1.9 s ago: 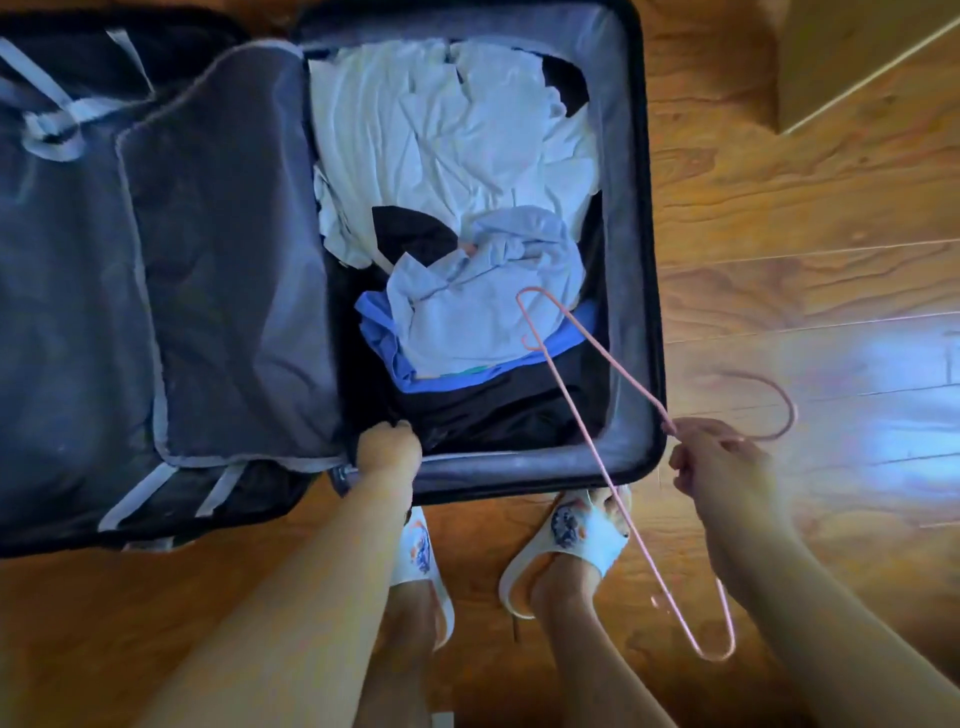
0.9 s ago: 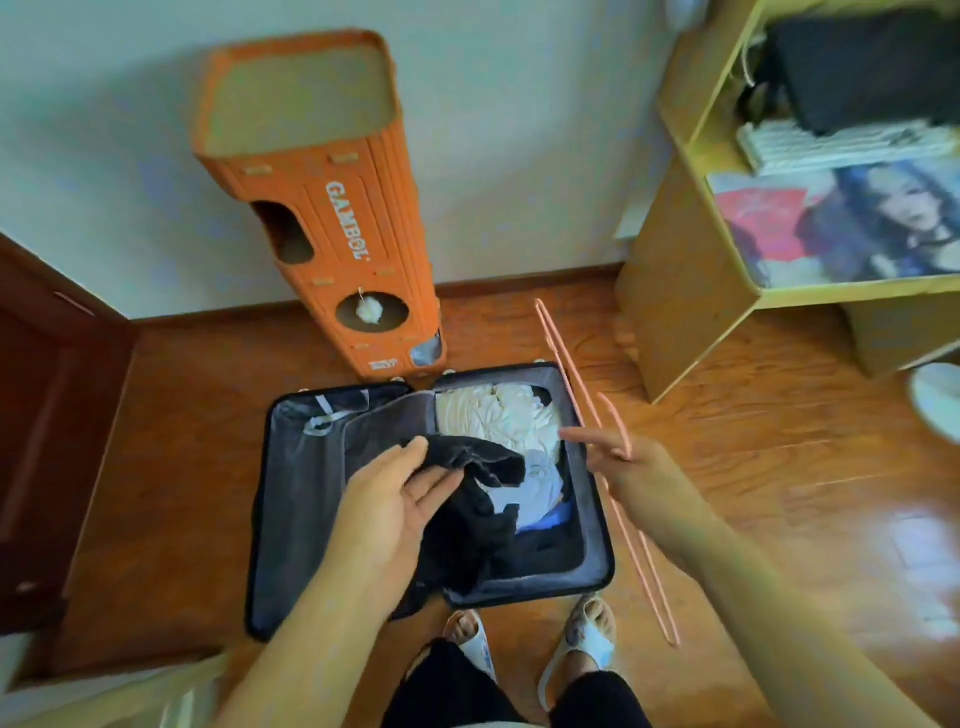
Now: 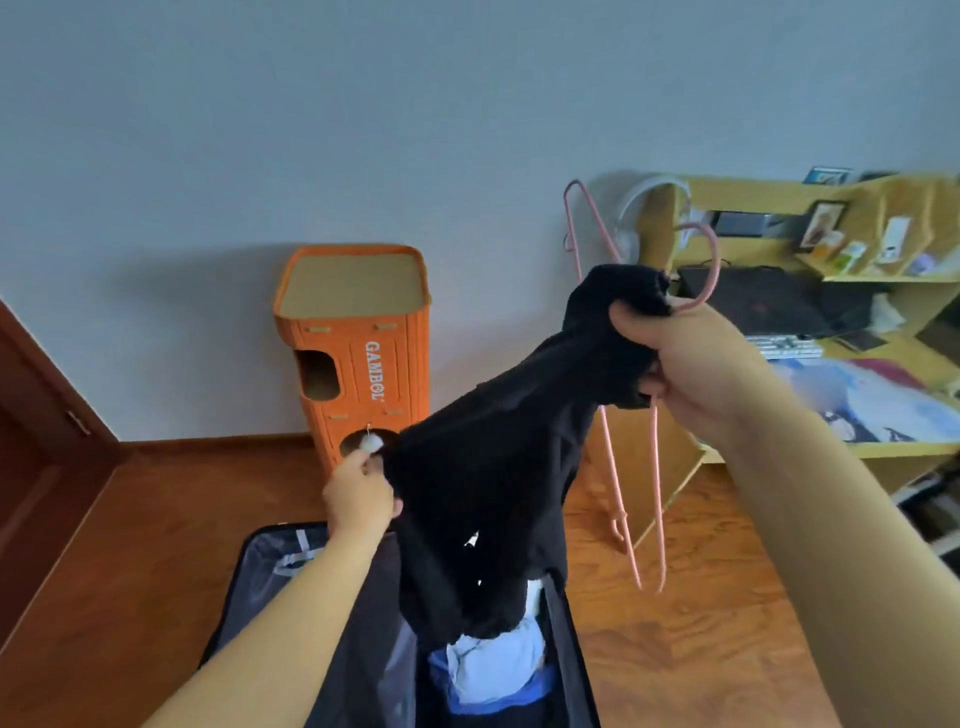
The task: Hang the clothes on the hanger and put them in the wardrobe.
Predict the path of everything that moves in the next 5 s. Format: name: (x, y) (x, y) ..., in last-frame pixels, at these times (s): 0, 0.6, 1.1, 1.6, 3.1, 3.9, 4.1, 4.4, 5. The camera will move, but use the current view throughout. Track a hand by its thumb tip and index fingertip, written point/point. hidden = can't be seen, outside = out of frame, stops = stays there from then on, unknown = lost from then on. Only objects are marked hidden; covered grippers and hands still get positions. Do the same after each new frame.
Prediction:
pink hanger: (630, 413) (692, 438) (679, 351) (746, 431) (732, 574) (759, 454) (762, 490) (811, 513) (730, 530)
plain black T-shirt: (502, 473) (506, 459) (647, 614) (840, 642) outside (651, 609) (647, 617) (577, 681) outside
left hand: (371, 459)/(390, 465) (518, 407)/(513, 396) (523, 379)/(526, 426) (646, 496)/(644, 534) (712, 559)/(747, 544) (398, 550)/(422, 581) (481, 447)/(508, 483) (549, 468)/(520, 479) (722, 425)/(671, 435)
right hand: (608, 316)/(602, 323) (647, 460)/(627, 398) (690, 372)/(668, 414) (737, 461)/(774, 498) (665, 575)/(652, 606) (711, 440)/(703, 466) (707, 489)/(713, 492) (792, 475)/(775, 474) (702, 523)/(720, 558)

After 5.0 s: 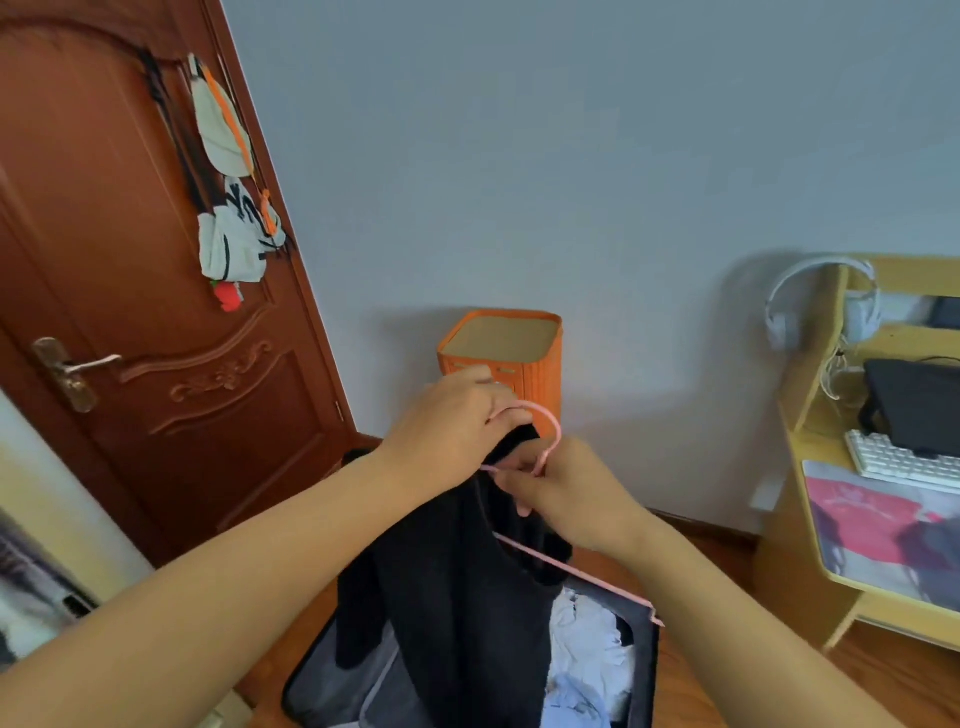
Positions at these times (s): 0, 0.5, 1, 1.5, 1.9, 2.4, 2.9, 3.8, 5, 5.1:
pink hanger: (525, 488) (602, 474) (458, 394) (409, 370) (457, 349) (432, 329) (225, 309) outside hidden hidden
plain black T-shirt: (458, 600) (465, 561) (415, 522) (441, 564) (451, 545) (473, 526) (334, 500) outside outside outside
left hand: (526, 409)/(517, 420) (531, 395)/(500, 387) (365, 318)/(350, 325) (335, 357)/(326, 364) (360, 363)/(357, 351) (273, 334)/(282, 327) (211, 333)/(216, 355) outside unknown
right hand: (503, 474)/(507, 500) (580, 414)/(548, 430) (615, 541)/(575, 531) (554, 436)/(547, 411) (547, 378)/(565, 388) (535, 344)/(543, 358) (443, 320)/(432, 329) outside unknown

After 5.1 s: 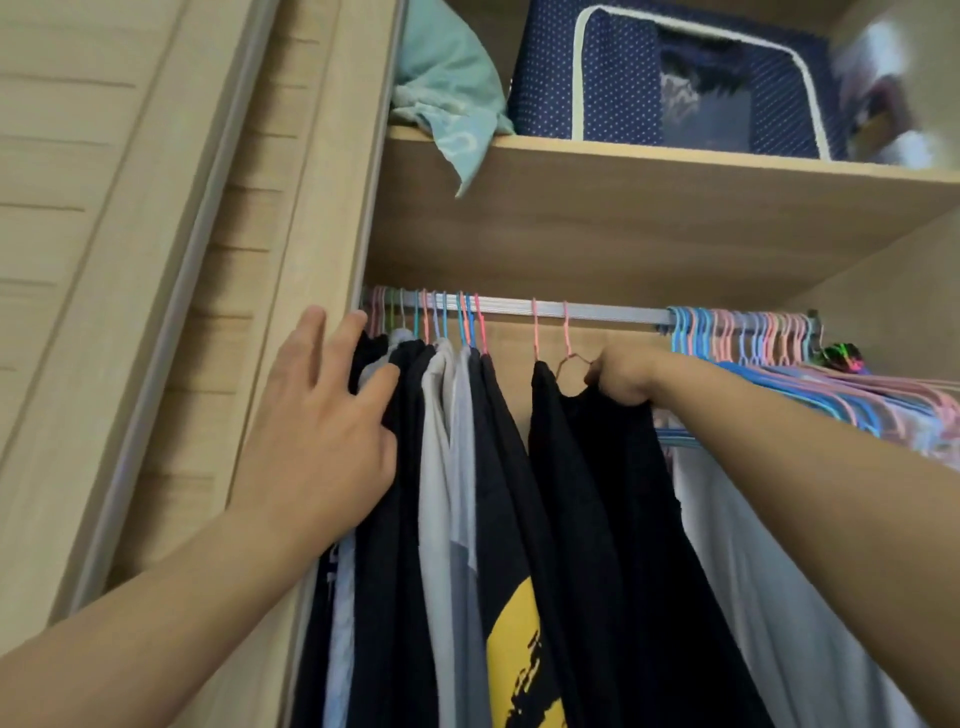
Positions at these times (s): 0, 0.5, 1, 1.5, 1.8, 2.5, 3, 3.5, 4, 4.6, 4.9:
pink hanger: (570, 360) (598, 380) hidden hidden hidden hidden hidden hidden hidden hidden hidden
plain black T-shirt: (653, 555) (632, 651) hidden hidden hidden hidden hidden hidden hidden hidden hidden
left hand: (365, 422)/(368, 370) (493, 501)/(513, 447) unknown
right hand: (609, 382)/(594, 380) (700, 519)/(696, 490) unknown

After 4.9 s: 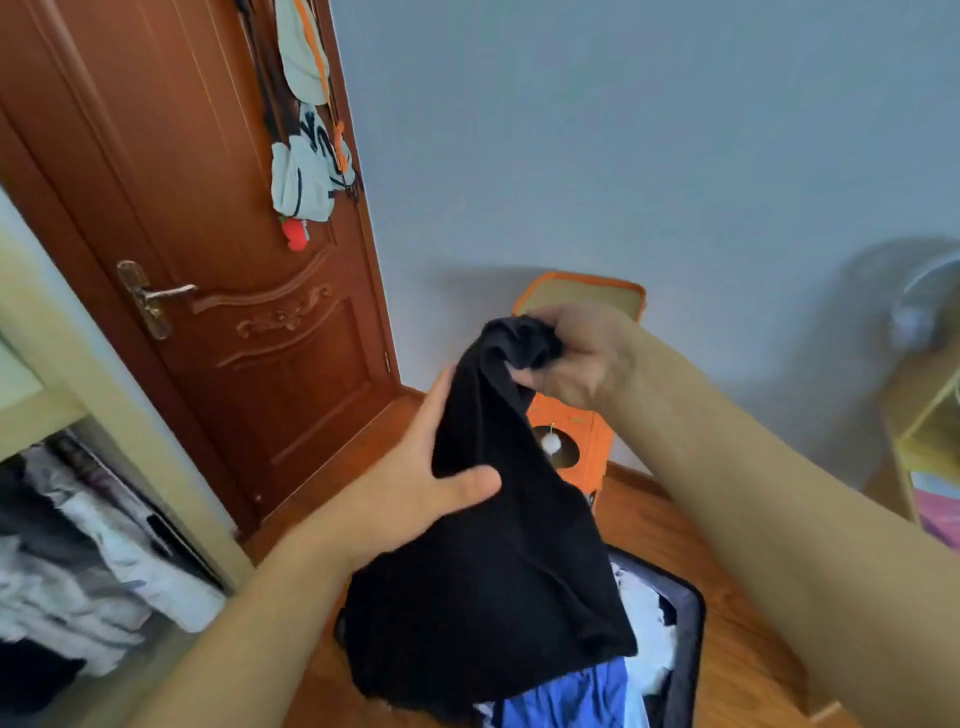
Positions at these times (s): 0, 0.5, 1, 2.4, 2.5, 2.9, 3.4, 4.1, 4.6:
black T-shirt with chest logo: (487, 555) (525, 512) (469, 502) (474, 584) (472, 551) (554, 543) (633, 483) (507, 547) (399, 538)
left hand: (510, 484)/(475, 364) (383, 464)/(385, 494) (519, 368)/(508, 334) (521, 411)/(530, 417) (505, 392)/(496, 344) (503, 518)/(493, 465) (576, 451)/(591, 468) (466, 354)/(468, 352) (220, 373)/(227, 419)
right hand: (529, 351)/(553, 324) (577, 322)/(573, 313) (546, 379)/(539, 356) (483, 468)/(481, 404) (509, 410)/(496, 404) (571, 349)/(550, 348) (652, 346)/(644, 354) (563, 421)/(568, 452) (360, 373)/(383, 378)

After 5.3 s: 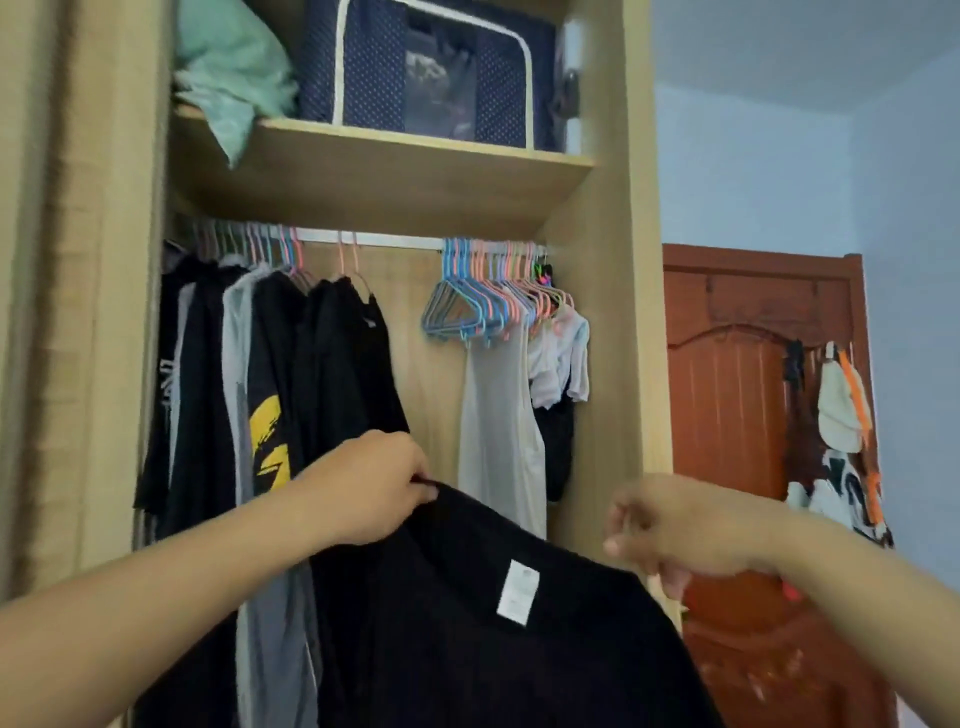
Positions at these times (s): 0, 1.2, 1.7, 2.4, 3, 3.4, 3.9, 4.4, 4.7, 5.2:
black T-shirt with chest logo: (502, 630) (336, 436) (426, 654) outside outside outside outside outside outside outside
light blue hanger: hidden (403, 271) (553, 458) outside outside outside outside outside outside outside
left hand: (441, 490)/(431, 507) (344, 357)/(347, 365) (450, 537)/(465, 539) outside outside outside outside outside outside outside/(724, 718)
right hand: (599, 542)/(614, 544) (454, 287)/(453, 280) (695, 526)/(675, 534) outside outside outside outside outside outside outside

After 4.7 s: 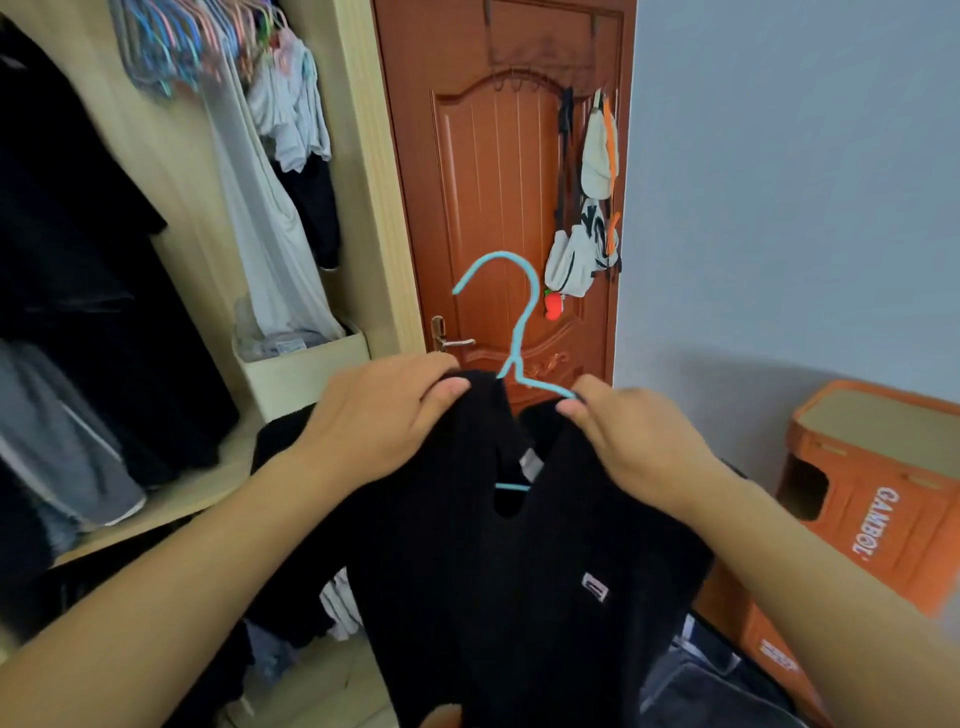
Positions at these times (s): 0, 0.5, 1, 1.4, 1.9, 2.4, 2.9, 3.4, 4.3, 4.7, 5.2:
plain black T-shirt: (98, 270) (98, 270) (98, 270) (98, 270) outside (135, 196) (81, 37) (81, 37) (81, 37) (132, 165) outside
black T-shirt with chest logo: (502, 555) (520, 547) (472, 520) (270, 352) (199, 237) (299, 284) (398, 351) (192, 245) (61, 191) (3, 169) outside
light blue hanger: (514, 383) (564, 353) (393, 326) (126, 151) outside (79, 102) (168, 177) outside outside outside outside
black T-shirt with dark print: outside outside outside outside outside (101, 194) (94, 190) (94, 190) (94, 190) outside outside
left hand: (457, 377)/(454, 373) (382, 381)/(382, 366) (353, 329)/(338, 354) (67, 191)/(28, 148) outside (131, 130)/(102, 97) (217, 242)/(232, 200) outside outside outside outside
right hand: (565, 405)/(590, 414) (627, 369)/(635, 394) (539, 390)/(509, 371) (294, 201)/(249, 215) (139, 74)/(107, 69) (231, 106)/(197, 114) (356, 171)/(307, 183) outside outside (33, 20)/(45, 21) outside

